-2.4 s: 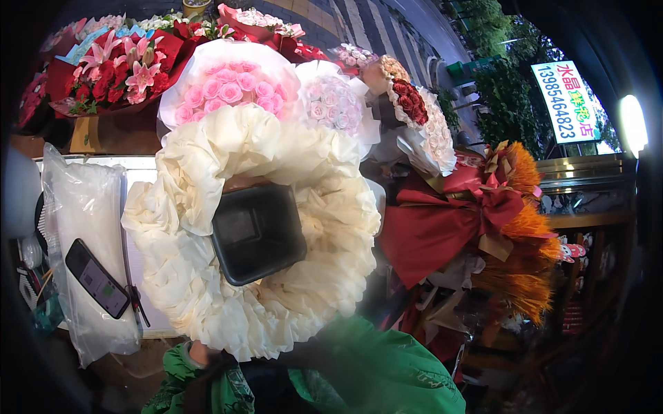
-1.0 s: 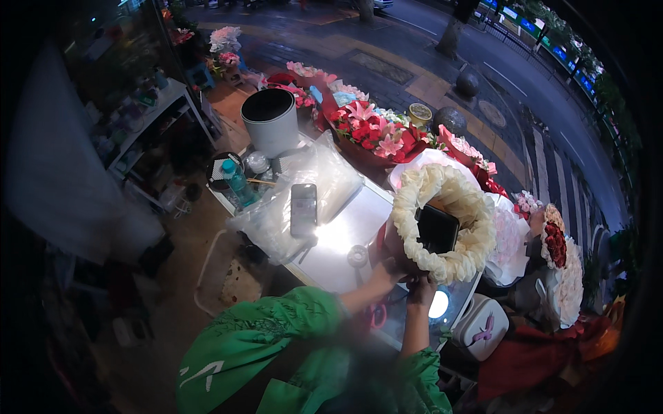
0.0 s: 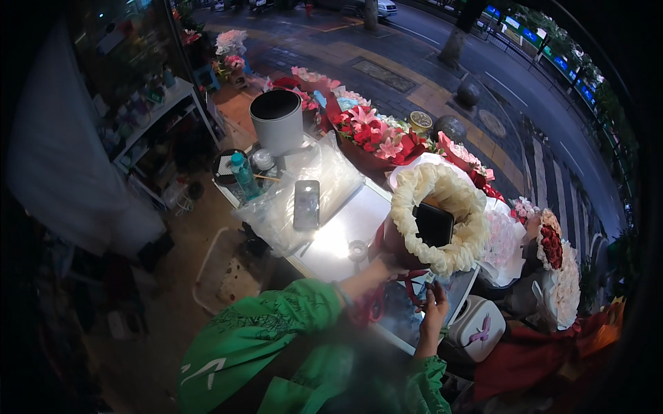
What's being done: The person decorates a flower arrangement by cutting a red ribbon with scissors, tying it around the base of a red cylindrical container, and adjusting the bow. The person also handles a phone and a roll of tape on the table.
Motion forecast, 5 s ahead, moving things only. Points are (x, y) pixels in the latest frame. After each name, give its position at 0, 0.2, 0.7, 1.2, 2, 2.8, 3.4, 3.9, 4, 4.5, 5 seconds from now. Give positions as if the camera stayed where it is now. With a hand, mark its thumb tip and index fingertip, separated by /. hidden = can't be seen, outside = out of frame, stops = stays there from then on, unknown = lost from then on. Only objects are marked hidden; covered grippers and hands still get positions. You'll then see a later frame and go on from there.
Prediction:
red ribbon: (412, 284) (407, 278) (408, 274) (402, 267) (393, 275) (386, 268) (412, 284) (411, 288) (411, 288) (414, 291) (378, 279)
string of pearl beads: hidden hidden hidden hidden (350, 291) hidden hidden (403, 266) (404, 265) (409, 268) (397, 268)
left hand: (404, 270)/(400, 259) (407, 272)/(402, 259) (399, 256)/(399, 246) (384, 241)/(386, 238) (347, 293)/(346, 293) (380, 234)/(381, 231) (386, 251)/(393, 235) (380, 257)/(376, 256) (381, 256)/(377, 257) (391, 270)/(390, 262) (365, 257)/(367, 254)
right hand: (430, 294)/(433, 286) (411, 274)/(411, 268) (428, 269)/(432, 262) (437, 260)/(437, 254) (362, 294)/(367, 272) (419, 273)/(415, 274) (436, 271)/(434, 272) (432, 273)/(434, 272) (432, 273)/(433, 273) (429, 276)/(430, 275) (428, 285)/(429, 283)

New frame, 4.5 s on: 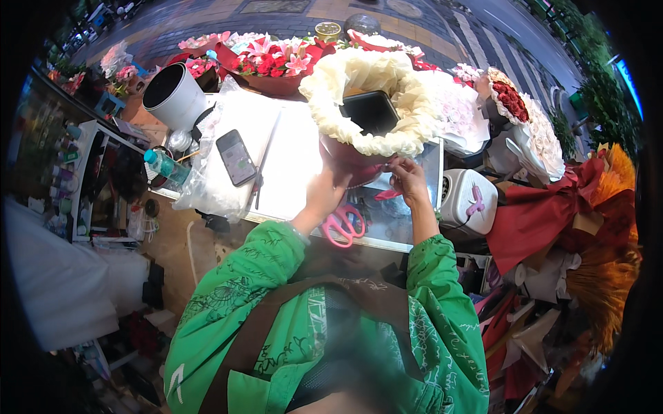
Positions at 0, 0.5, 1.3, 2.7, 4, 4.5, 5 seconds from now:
red ribbon: (381, 189) (337, 194) (378, 190) (371, 183) (368, 195) (386, 189) (379, 206)
string of pearl beads: (365, 169) (352, 174) hidden (371, 180) (352, 172) hidden hidden
left hand: (347, 178)/(342, 171) (315, 178)/(315, 174) (341, 161)/(333, 146) (365, 182)/(363, 181) (358, 199)/(358, 193) (380, 183)/(380, 178) (373, 180)/(376, 171)
right hand: (391, 168)/(392, 166) (392, 177)/(392, 174) (393, 164)/(394, 163) (383, 161)/(383, 153) (374, 164)/(373, 156) (395, 159)/(397, 154) (390, 169)/(387, 167)

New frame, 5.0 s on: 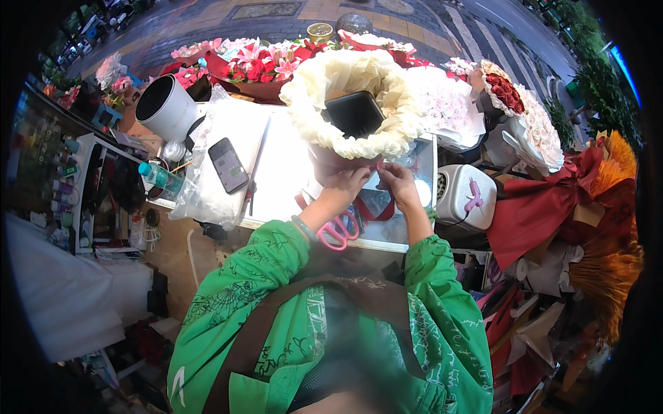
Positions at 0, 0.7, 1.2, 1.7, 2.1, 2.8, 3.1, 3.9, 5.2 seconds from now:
red cylindrical container with cream ruffle: (350, 115) (350, 115) (356, 121) (352, 127) (341, 136) stops
red ribbon: (371, 207) (359, 209) (355, 207) (358, 207) (350, 203) (337, 207) stops
left hand: (364, 181)/(366, 172) (357, 176)/(361, 169) (364, 175)/(366, 177) (347, 189)/(350, 182) (330, 203)/(332, 193) (306, 191)/(304, 183) (303, 193)/(300, 176) (309, 191)/(304, 182) (321, 195)/(321, 197)
right hand: (380, 169)/(378, 167) (363, 180)/(362, 179) (367, 184)/(365, 181) (369, 182)/(366, 175) (368, 180)/(367, 172) (376, 172)/(376, 162) (379, 172)/(378, 162) (373, 180)/(373, 172) (381, 183)/(375, 182)

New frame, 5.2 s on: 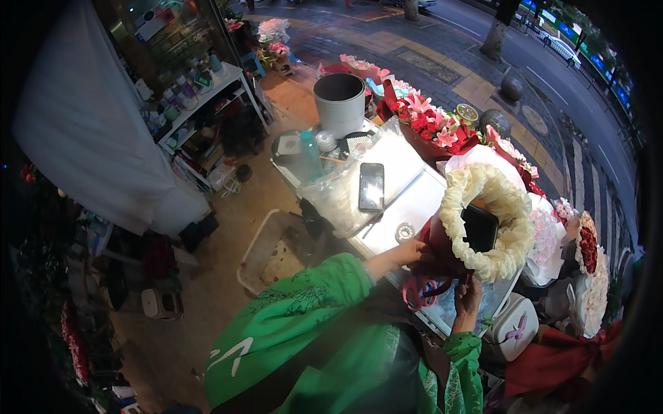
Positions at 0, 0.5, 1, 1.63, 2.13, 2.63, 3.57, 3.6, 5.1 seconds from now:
red ribbon: (435, 277) (438, 278) (437, 274) (436, 279) (432, 277) (432, 278) (434, 278) (433, 278) (439, 261)
left hand: (432, 258)/(430, 260) (431, 263)/(433, 264) (430, 249)/(433, 251) (426, 257)/(428, 257) (429, 260)/(433, 259) (428, 247)/(435, 245) (430, 249)/(434, 250) (430, 247)/(432, 248) (435, 224)/(437, 220)
right hand: (475, 275)/(471, 272) (471, 276)/(471, 269) (470, 278)/(471, 272) (460, 277)/(459, 277) (467, 279)/(470, 277) (470, 276)/(471, 271) (476, 274)/(473, 268) (476, 274)/(473, 268) (479, 268)/(483, 259)

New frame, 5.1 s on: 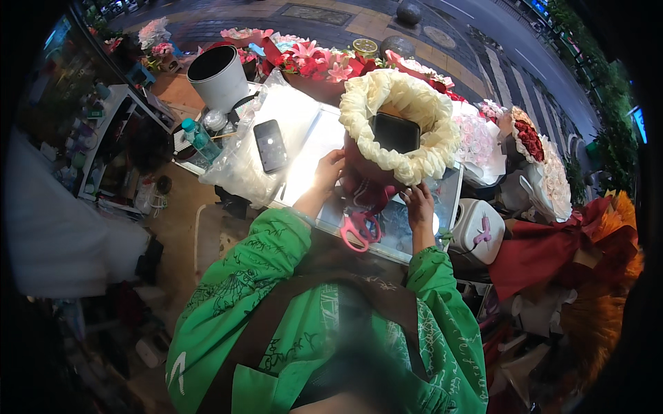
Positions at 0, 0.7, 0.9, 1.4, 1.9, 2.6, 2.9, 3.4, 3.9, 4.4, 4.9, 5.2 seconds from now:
red cylindrical container with cream ruffle: (394, 137) (397, 121) stops
red ribbon: (368, 194) (377, 181) (376, 183) (370, 177) (370, 178) (369, 178) (367, 176) (370, 186) (365, 186) (366, 181) (355, 179) (355, 181)
left hand: (348, 158)/(350, 154) (365, 181)/(357, 175) (364, 177)/(356, 170) (354, 192)/(357, 193) (356, 198)/(358, 192) (359, 193)/(362, 196) (356, 187)/(360, 188) (362, 195)/(361, 194) (353, 200)/(356, 199) (351, 200)/(357, 200) (341, 196)/(344, 199) (337, 195)/(339, 198)
right hand: (414, 187)/(415, 176) (379, 202)/(377, 201) (374, 207)/(371, 207) (372, 213)/(370, 211) (359, 202)/(358, 199) (357, 204)/(362, 200) (368, 223)/(368, 219) (362, 204)/(362, 203) (361, 203)/(357, 203) (357, 201)/(361, 202) (355, 238)/(358, 216) (368, 248)/(372, 224)

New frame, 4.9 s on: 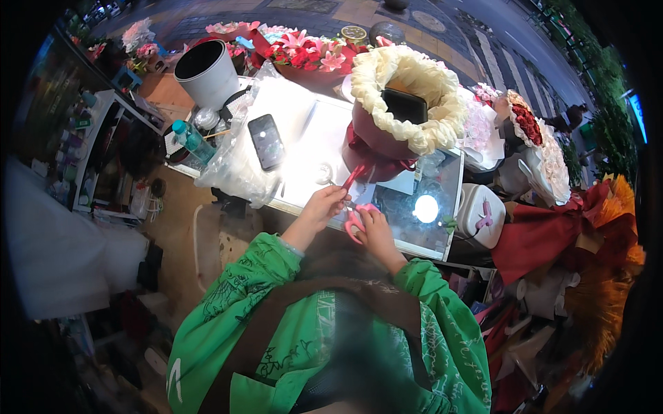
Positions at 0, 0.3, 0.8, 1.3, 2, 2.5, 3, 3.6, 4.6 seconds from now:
pink-handled scissors: (357, 217) (365, 225) (381, 213) (375, 203) (368, 202) (365, 201) (360, 201) (357, 201) (349, 206)
right hand: (360, 231)/(362, 210) (374, 240)/(377, 216) (378, 228)/(378, 216) (374, 216)/(374, 211) (366, 216)/(363, 203) (361, 216)/(360, 201) (356, 214)/(356, 202) (352, 211)/(349, 204) (352, 211)/(340, 209)

